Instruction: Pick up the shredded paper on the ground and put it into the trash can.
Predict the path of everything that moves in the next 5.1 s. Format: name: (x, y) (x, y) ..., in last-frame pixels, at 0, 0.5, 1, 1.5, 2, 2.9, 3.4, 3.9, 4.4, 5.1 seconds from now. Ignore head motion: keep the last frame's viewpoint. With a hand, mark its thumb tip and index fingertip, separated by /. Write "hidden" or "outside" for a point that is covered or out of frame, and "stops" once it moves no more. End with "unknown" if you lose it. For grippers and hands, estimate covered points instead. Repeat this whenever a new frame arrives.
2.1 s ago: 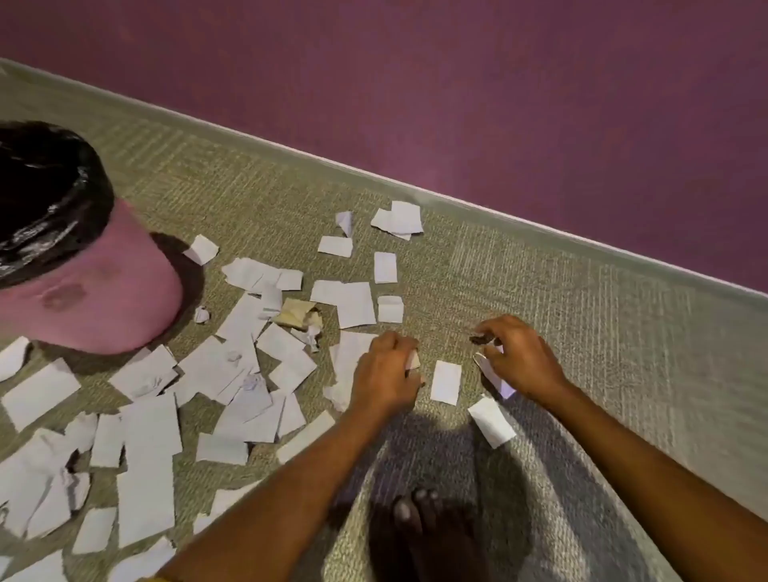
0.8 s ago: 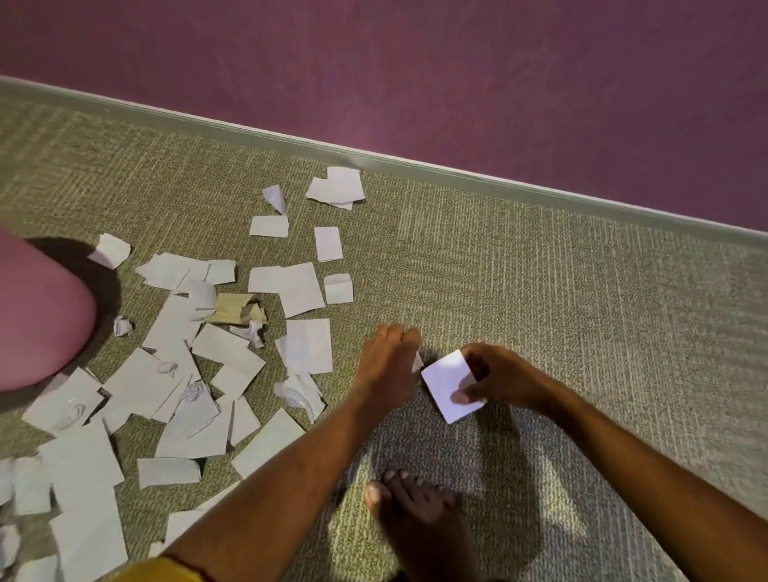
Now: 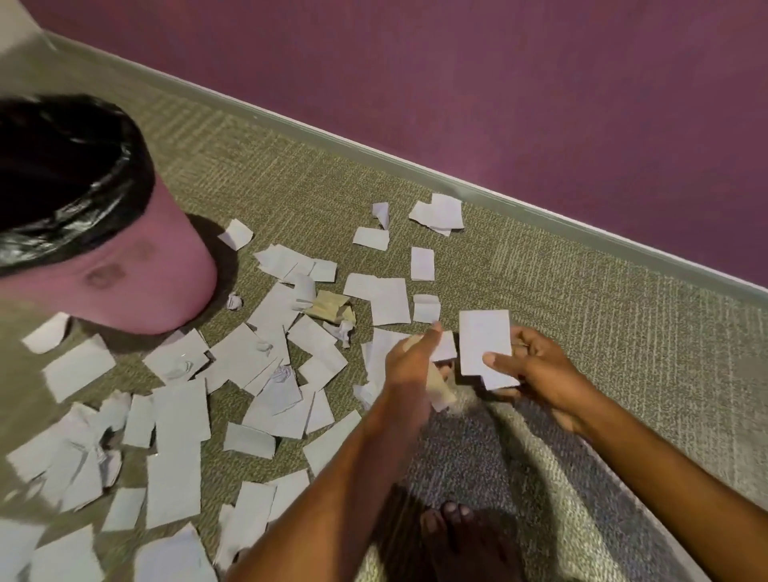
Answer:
white paper scraps: (486, 346) (259, 186) (34, 150) hidden hidden hidden hidden hidden hidden hidden
tan and white paper scraps: (437, 370) (273, 246) outside hidden hidden hidden hidden hidden hidden hidden
bunch of white paper scraps: (379, 358) (379, 358) (379, 358) (379, 358) (379, 358) (391, 368) (420, 343) (413, 336) (342, 268) outside
left hand: (447, 329)/(441, 338) (220, 175)/(269, 181) outside outside/(54, 148) (245, 229)/(286, 236) (386, 403)/(365, 378) (371, 356)/(377, 353) (379, 368)/(385, 340) (322, 272)/(319, 261) outside
right hand: (487, 363)/(490, 341) (268, 192)/(258, 179) outside/(15, 127) (112, 108)/(121, 149) (310, 238)/(305, 243) (394, 373)/(394, 348) (430, 349)/(438, 328) (426, 329)/(425, 321) (349, 265)/(348, 235) (22, 155)/(9, 131)

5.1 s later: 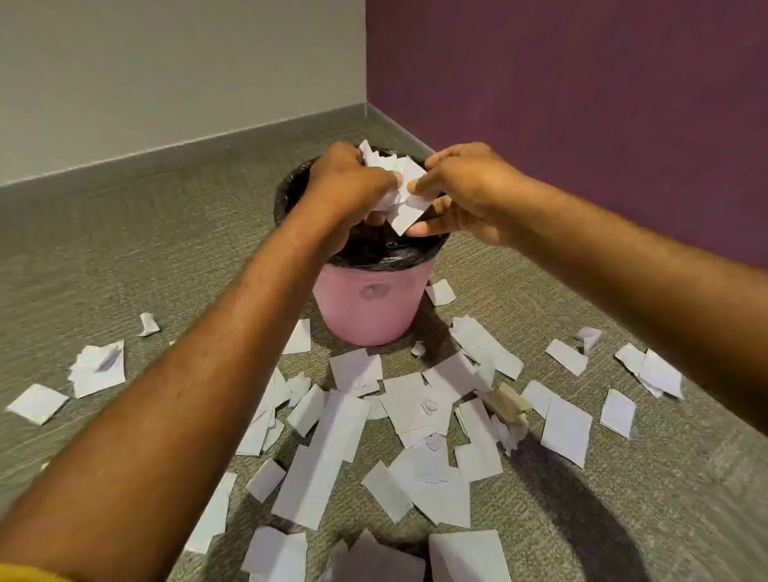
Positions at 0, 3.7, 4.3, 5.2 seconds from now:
bunch of white paper scraps: hidden outside outside (298, 546)
left hand: (393, 187)/(390, 183) outside outside (283, 536)/(277, 495)
right hand: (415, 197)/(419, 181) outside outside (314, 565)/(319, 532)

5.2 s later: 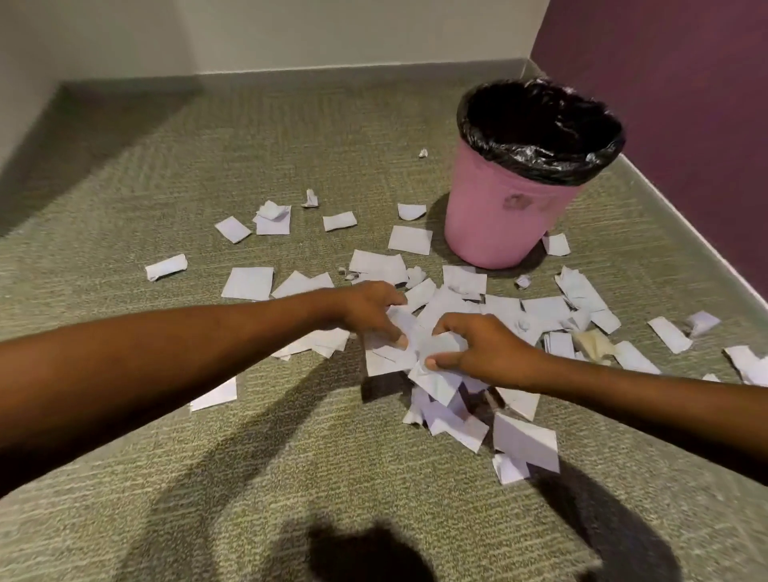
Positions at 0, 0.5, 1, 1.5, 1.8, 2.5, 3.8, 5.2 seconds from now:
bunch of white paper scraps: (415, 354) (504, 141) (559, 119) hidden hidden hidden hidden hidden
bunch of white paper scraps: (454, 422) (454, 422) (454, 422) (454, 422) (454, 422) (457, 418) (487, 439) (558, 121)
left hand: (407, 344)/(402, 324) (484, 124)/(479, 136) (545, 72)/(543, 100) (546, 79)/(520, 115) (532, 130)/(532, 155) (449, 432)/(429, 382) (460, 433)/(466, 417) (518, 133)/(535, 127)
right hand: (428, 365)/(436, 348) (534, 123)/(536, 128) (577, 106)/(571, 103) (598, 107)/(600, 102) (598, 113)/(592, 130) (481, 360)/(483, 340) (536, 437)/(491, 404) (583, 110)/(577, 110)

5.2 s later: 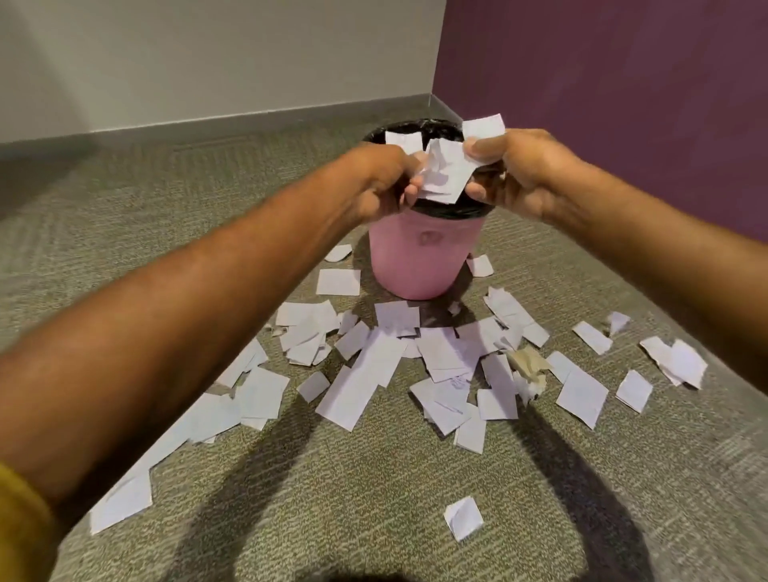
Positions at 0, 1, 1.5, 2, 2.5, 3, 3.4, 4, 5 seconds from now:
white paper scraps: (463, 517) (463, 517) (463, 517) (454, 521) (471, 427) (490, 412) (473, 420) (472, 420) (481, 223)
white paper pieces: (346, 398) (346, 398) (346, 398) (346, 398) (346, 398) (350, 405) (358, 401) (356, 399) (405, 253)
left hand: (411, 179)/(424, 173) (392, 222)/(403, 227) (358, 408)/(334, 385) (330, 396)/(329, 375) (320, 383)/(326, 381) (346, 398)/(356, 387) (370, 422)/(352, 389) (371, 417)/(348, 380) (405, 213)/(397, 245)
right hand: (465, 153)/(462, 152) (458, 220)/(457, 219) (438, 451)/(435, 439) (463, 518)/(442, 495) (483, 436)/(480, 427) (501, 411)/(499, 404) (477, 441)/(490, 420) (475, 442)/(479, 418) (470, 209)/(460, 212)

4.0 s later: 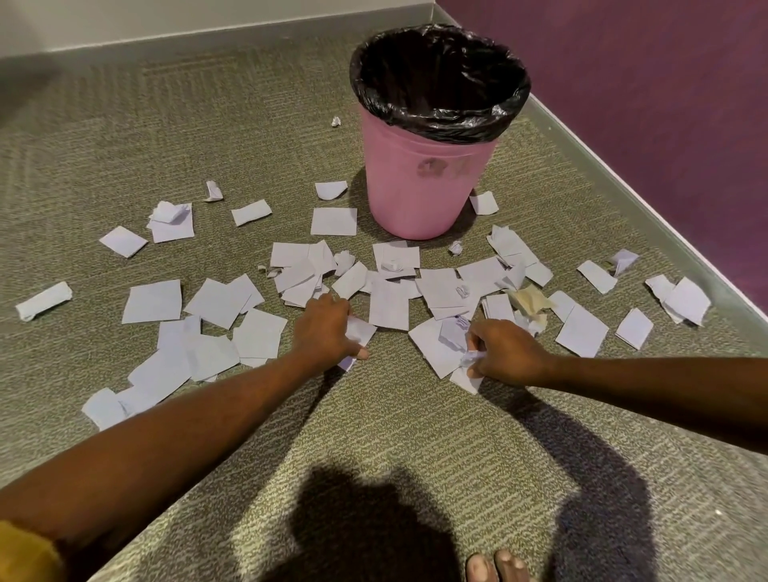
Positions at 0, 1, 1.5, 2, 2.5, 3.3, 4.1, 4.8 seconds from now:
white paper scraps: (472, 356) (494, 134) (480, 72) hidden hidden hidden hidden hidden
white paper pieces: (355, 338) (405, 178) (422, 73) hidden hidden hidden hidden hidden
white paper pieces: (389, 304) (389, 304) (389, 304) (389, 304) (389, 304) (399, 310) (432, 349) (405, 349)
crumpled white paper scraps: hidden (443, 341) (443, 341) (443, 341) (443, 341) (440, 342) (463, 339) (450, 335)
left hand: (371, 356)/(346, 320) (405, 131)/(396, 171) (406, 17)/(411, 55) (402, 35)/(416, 73) (394, 232)/(386, 235) (388, 324)/(392, 287) (423, 337)/(416, 341) (397, 343)/(390, 317)
right hand: (473, 378)/(479, 355) (480, 123)/(468, 129) (479, 37)/(471, 53) (487, 55)/(478, 57) (456, 212)/(454, 213) (475, 338)/(443, 326) (461, 352)/(464, 344) (448, 359)/(443, 328)

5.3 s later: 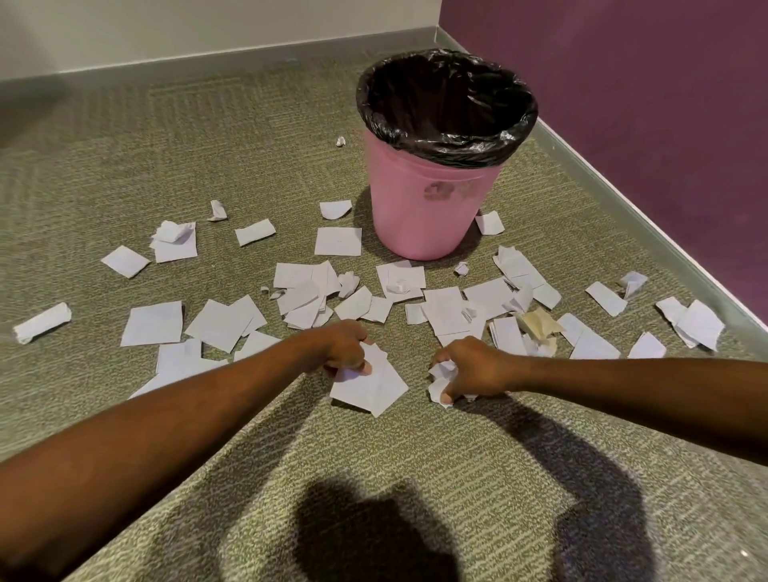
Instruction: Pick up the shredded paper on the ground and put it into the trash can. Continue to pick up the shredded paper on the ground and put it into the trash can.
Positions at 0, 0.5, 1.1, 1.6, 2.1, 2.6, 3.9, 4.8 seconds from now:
white paper pieces: (370, 382) (390, 254) (434, 75) hidden hidden hidden hidden hidden
crumpled white paper scraps: (443, 382) (449, 231) (481, 61) hidden hidden hidden hidden hidden
white paper scraps: (111, 447) (111, 447) (111, 447) (111, 447) (111, 447) (111, 447) (112, 446) (94, 426)
white paper scraps: hidden hidden hidden (208, 381) (208, 381) (208, 381) (159, 395) (151, 388)
left hand: (369, 369)/(367, 345) (383, 240)/(378, 239) (419, 55)/(431, 65) (336, 10)/(320, 70) (136, 127)/(128, 146) (53, 402)/(48, 387) (151, 466)/(111, 408) (116, 409)/(95, 404)
right hand: (442, 401)/(437, 370) (431, 253)/(434, 234) (460, 90)/(465, 68) (469, 69)/(480, 51) (346, 70)/(350, 76) (267, 206)/(273, 205) (195, 399)/(164, 377) (134, 385)/(167, 376)

